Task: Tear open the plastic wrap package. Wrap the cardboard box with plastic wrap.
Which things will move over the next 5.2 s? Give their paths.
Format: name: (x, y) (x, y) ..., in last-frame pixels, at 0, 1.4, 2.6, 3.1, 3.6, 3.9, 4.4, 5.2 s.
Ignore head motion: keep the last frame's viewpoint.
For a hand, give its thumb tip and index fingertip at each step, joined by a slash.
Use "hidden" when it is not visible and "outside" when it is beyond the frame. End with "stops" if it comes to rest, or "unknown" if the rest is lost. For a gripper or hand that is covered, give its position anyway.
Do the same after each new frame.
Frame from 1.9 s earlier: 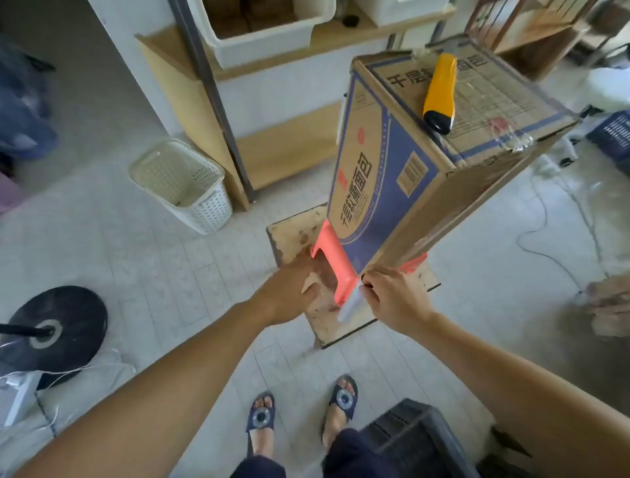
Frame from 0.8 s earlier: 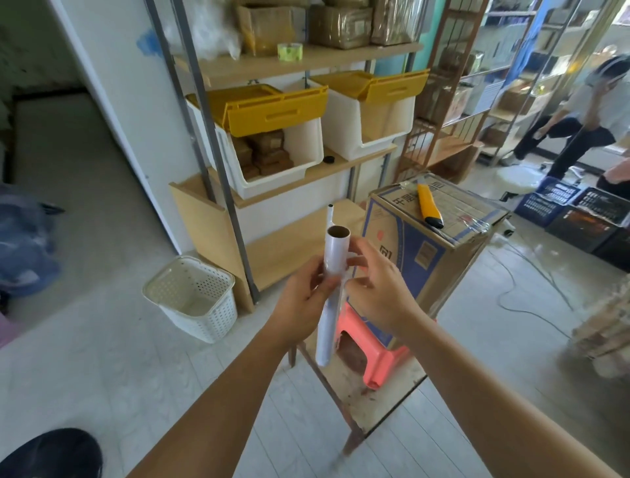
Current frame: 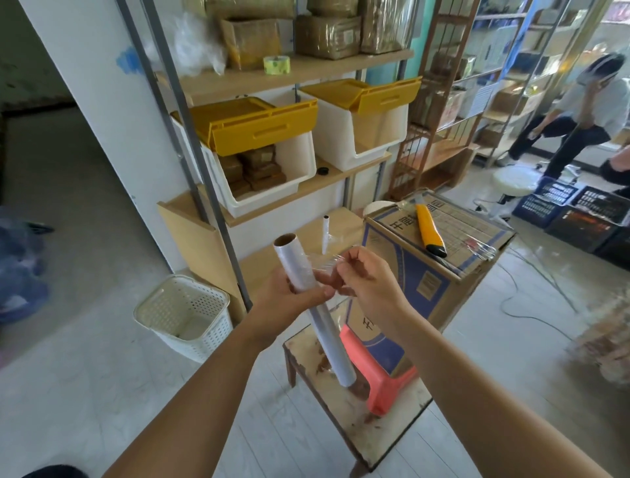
roll of clear plastic wrap: (318, 312) (244, 258) (280, 277) (300, 276) (302, 247) (309, 231) (327, 238) (327, 230)
left hand: (331, 288)/(328, 279) (237, 204)/(249, 204) (285, 240)/(288, 247) (311, 239)/(307, 249) (313, 218)/(316, 226) (320, 224)/(320, 219) (331, 243)/(348, 238) (405, 195)/(410, 213)
right hand: (340, 265)/(336, 268) (275, 244)/(263, 260) (348, 269)/(349, 256) (330, 256)/(326, 257) (286, 251)/(307, 240) (312, 217)/(332, 204) (337, 219)/(339, 219) (351, 224)/(353, 226)

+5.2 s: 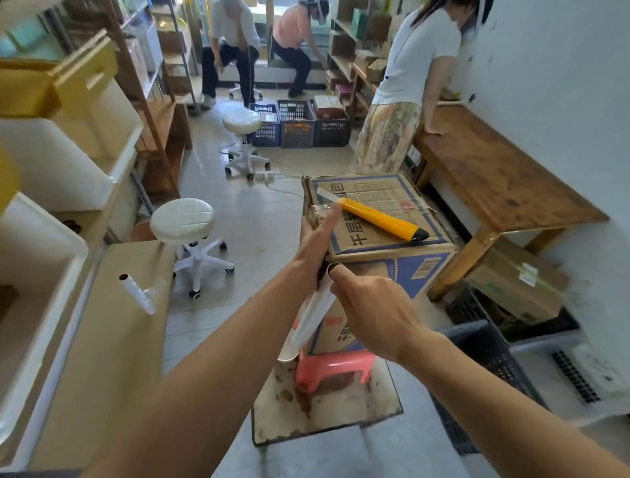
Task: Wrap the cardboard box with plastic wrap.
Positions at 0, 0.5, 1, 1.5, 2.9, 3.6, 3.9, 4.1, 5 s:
roll of clear plastic wrap: (310, 315) (318, 310) (349, 311) (363, 314) (430, 298) (454, 291) (455, 280) (449, 272) (427, 240)
left hand: (342, 204)/(321, 214) (341, 224)/(328, 220) (340, 224)/(332, 222) (341, 224)/(359, 234) (339, 225)/(353, 230) (334, 220)/(343, 226) (342, 216)/(340, 222) (339, 215)/(341, 220) (366, 197)/(342, 214)
right hand: (335, 282)/(335, 283) (318, 303)/(347, 270) (365, 297)/(374, 289) (351, 303)/(372, 282) (418, 297)/(430, 283) (439, 288)/(450, 265) (443, 278)/(446, 258) (438, 271)/(442, 246) (425, 246)/(426, 231)

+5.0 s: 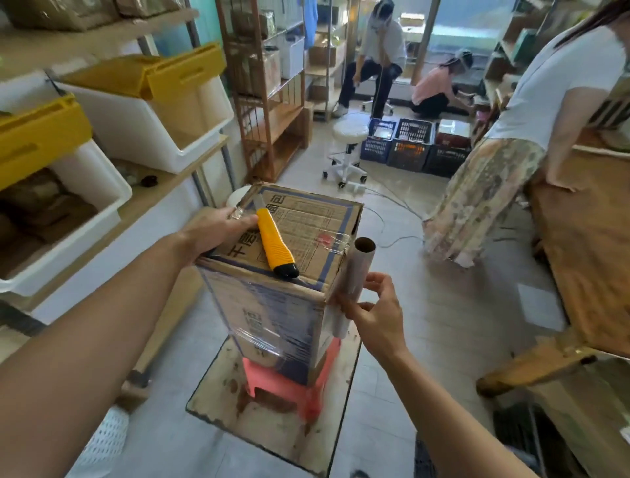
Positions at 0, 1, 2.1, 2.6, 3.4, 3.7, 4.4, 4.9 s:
roll of clear plastic wrap: (351, 289) (365, 243) (325, 198) (298, 203) (284, 199) (271, 198) (245, 211) (236, 229)
left hand: (262, 212)/(257, 225) (248, 207)/(260, 223) (242, 175)/(220, 194) (248, 167)/(221, 207) (244, 183)/(253, 214) (253, 176)/(254, 213) (240, 187)/(221, 191) (229, 189)/(199, 200)
right hand: (341, 293)/(359, 279) (362, 232)/(368, 225) (326, 203)/(313, 197) (295, 188)/(297, 206) (279, 191)/(276, 189) (266, 188)/(258, 203) (251, 210)/(242, 217) (223, 227)/(228, 228)

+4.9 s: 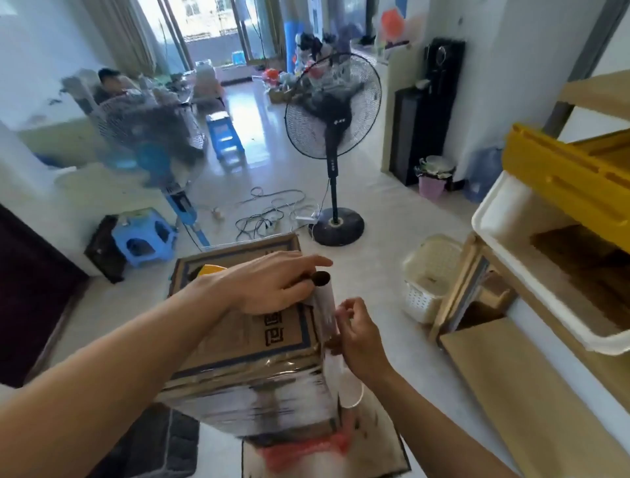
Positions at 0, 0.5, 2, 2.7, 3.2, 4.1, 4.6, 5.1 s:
roll of clear plastic wrap: (328, 317) (325, 301) (329, 276) (326, 263) (319, 245) (298, 233) (298, 231) (283, 243)
left hand: (312, 280)/(332, 259) (313, 284)/(333, 250) (325, 249)/(309, 224) (323, 233)/(307, 227) (317, 222)/(300, 226) (287, 213)/(276, 222) (299, 241)/(264, 248) (300, 244)/(265, 251)
right hand: (336, 305)/(335, 311) (321, 300)/(318, 287) (321, 285)/(317, 273) (317, 267)/(306, 256) (312, 264)/(295, 253) (299, 250)/(282, 239) (300, 240)/(271, 229) (265, 239)/(254, 246)

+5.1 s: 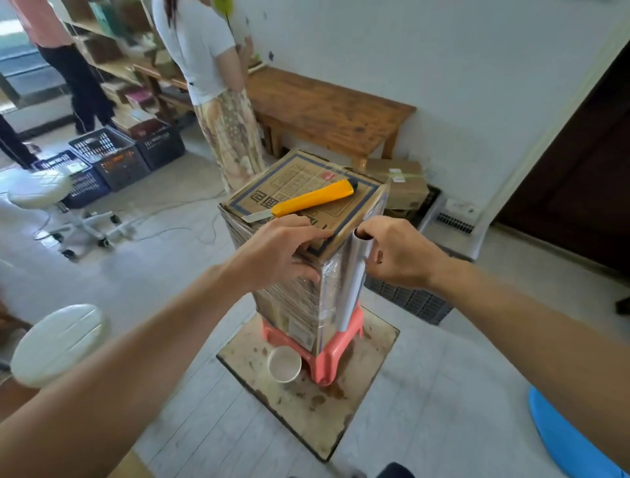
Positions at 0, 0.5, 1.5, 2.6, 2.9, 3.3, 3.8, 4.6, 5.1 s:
roll of clear plastic wrap: (352, 282) (369, 280) (384, 269) (371, 260) (377, 254) (382, 235) (375, 215) (310, 190) (281, 200)
left hand: (321, 277)/(328, 229) (321, 281)/(292, 233) (335, 315)/(329, 329) (371, 304)/(375, 295) (392, 303)/(383, 292) (396, 278)/(386, 268) (395, 253)/(380, 244) (328, 223)/(323, 216) (309, 224)/(297, 225)
right hand: (361, 257)/(357, 239) (355, 254)/(364, 244) (376, 234)/(398, 229) (384, 232)/(379, 225) (401, 231)/(384, 219) (407, 205)/(388, 200) (398, 183)/(377, 183) (326, 157)/(311, 155) (290, 156)/(280, 162)

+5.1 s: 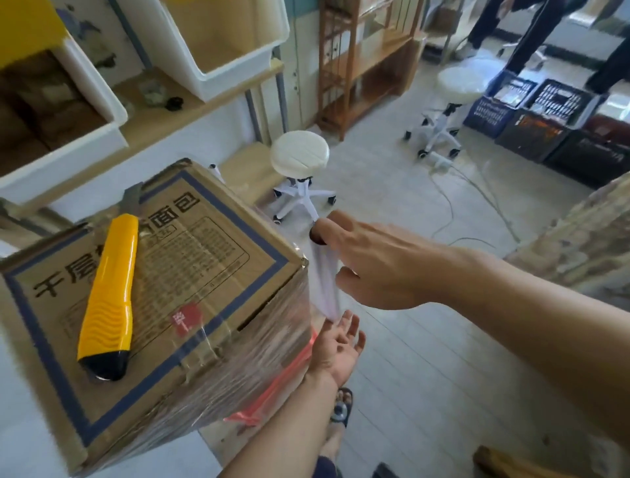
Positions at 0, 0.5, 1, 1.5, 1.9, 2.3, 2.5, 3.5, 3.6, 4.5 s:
roll of clear plastic wrap: (325, 277) (304, 253) (291, 231) (255, 210) (233, 212) (211, 216) (195, 227) (114, 292) (109, 301) (97, 382)
left hand: (349, 342)/(340, 320) (346, 301)/(328, 288) (335, 273)/(299, 268) (294, 240)/(273, 250) (269, 227)/(256, 239) (251, 233)/(242, 238) (235, 241)/(224, 249) (164, 294)/(149, 297) (161, 303)/(148, 308) (134, 350)/(115, 372)
right hand: (340, 264)/(320, 246) (311, 210)/(274, 210) (310, 165)/(279, 186) (269, 149)/(246, 163) (220, 158)/(206, 171) (205, 161)/(187, 174) (179, 167)/(167, 186) (47, 237)/(55, 269) (38, 245)/(46, 277) outside/(30, 400)

